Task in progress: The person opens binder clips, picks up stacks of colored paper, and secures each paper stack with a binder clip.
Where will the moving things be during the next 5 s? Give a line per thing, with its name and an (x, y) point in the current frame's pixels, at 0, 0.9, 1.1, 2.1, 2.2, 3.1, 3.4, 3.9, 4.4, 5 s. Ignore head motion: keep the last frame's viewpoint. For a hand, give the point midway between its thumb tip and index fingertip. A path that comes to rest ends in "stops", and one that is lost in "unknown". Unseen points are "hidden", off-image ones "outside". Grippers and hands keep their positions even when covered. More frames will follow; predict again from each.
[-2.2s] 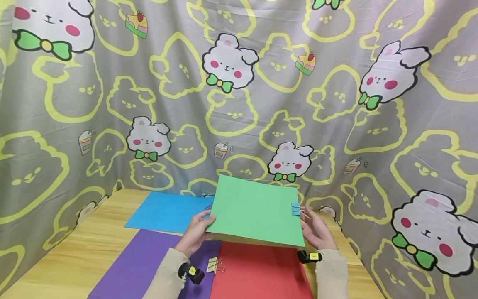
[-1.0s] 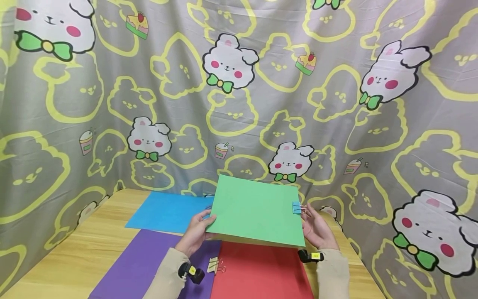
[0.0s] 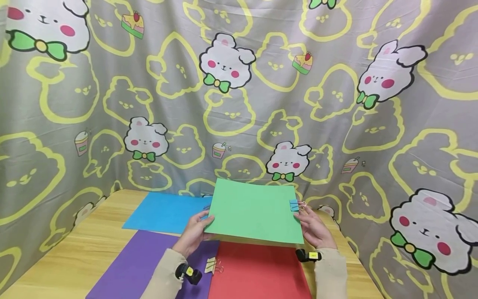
green paper stack: (254, 212) (254, 212) (254, 211) (254, 217) (253, 218) (248, 222) stops
blue binder clip: (295, 205) (294, 204) (294, 204) (289, 209) (288, 210) (280, 220) (280, 219) stops
left hand: (214, 215) (215, 215) (214, 214) (217, 218) (217, 219) (214, 223) (212, 221) (212, 218) (215, 215) (221, 222)
right hand: (298, 208) (297, 206) (297, 206) (294, 212) (293, 213) (285, 217) (286, 215) (283, 215) (285, 214) (297, 209)

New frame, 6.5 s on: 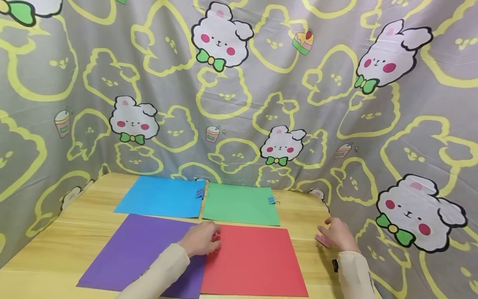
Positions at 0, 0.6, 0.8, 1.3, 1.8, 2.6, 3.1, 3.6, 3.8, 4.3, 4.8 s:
red paper stack: (250, 257) (250, 257) (250, 257) (250, 257) (251, 257) (251, 255) (252, 255) (255, 253) (257, 253) (259, 250) (263, 253)
pink binder clip: (322, 240) (316, 239) (314, 238) (314, 237) (315, 237) (316, 235) (315, 236) (312, 236) (313, 236) (315, 239) (318, 239)
left hand: (220, 241) (211, 239) (215, 238) (217, 240) (217, 239) (217, 233) (222, 231) (226, 220) (226, 223) (228, 225) (228, 230)
right hand: (323, 227) (316, 247) (316, 245) (318, 240) (317, 241) (321, 234) (318, 235) (315, 231) (315, 231) (316, 234) (321, 238)

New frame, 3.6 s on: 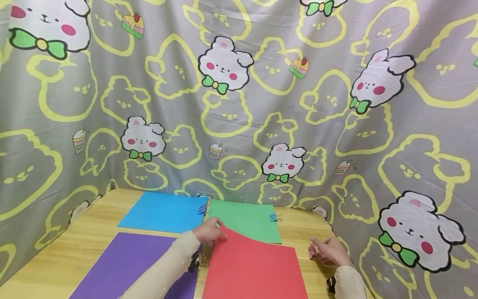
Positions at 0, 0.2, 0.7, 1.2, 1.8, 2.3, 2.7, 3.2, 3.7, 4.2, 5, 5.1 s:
red paper stack: (255, 268) (257, 268) (259, 265) (262, 268) (258, 263) (256, 256) (253, 252) (252, 242) (247, 235) (241, 229) (237, 224) (237, 224)
pink binder clip: (313, 252) (314, 252) (316, 255) (319, 255) (321, 252) (325, 243) (321, 238) (322, 235) (323, 229) (322, 224) (316, 221) (315, 221)
left hand: (226, 235) (226, 238) (229, 239) (228, 244) (226, 241) (221, 235) (215, 231) (212, 225) (206, 219) (200, 215) (196, 212) (195, 212)
right hand: (317, 248) (317, 248) (319, 251) (323, 255) (329, 253) (333, 245) (332, 239) (334, 238) (330, 234) (332, 228) (325, 223) (325, 224)

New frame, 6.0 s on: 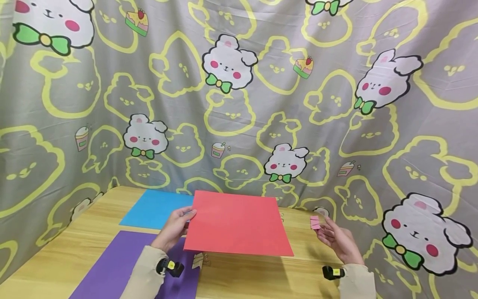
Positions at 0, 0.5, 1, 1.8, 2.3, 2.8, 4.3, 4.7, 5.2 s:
pink binder clip: (315, 223) (310, 219) (305, 220) (302, 222) (299, 221) (296, 222) (290, 223) stops
right hand: (324, 223) (319, 220) (315, 219) (312, 219) (307, 220) (305, 221) (298, 221) stops

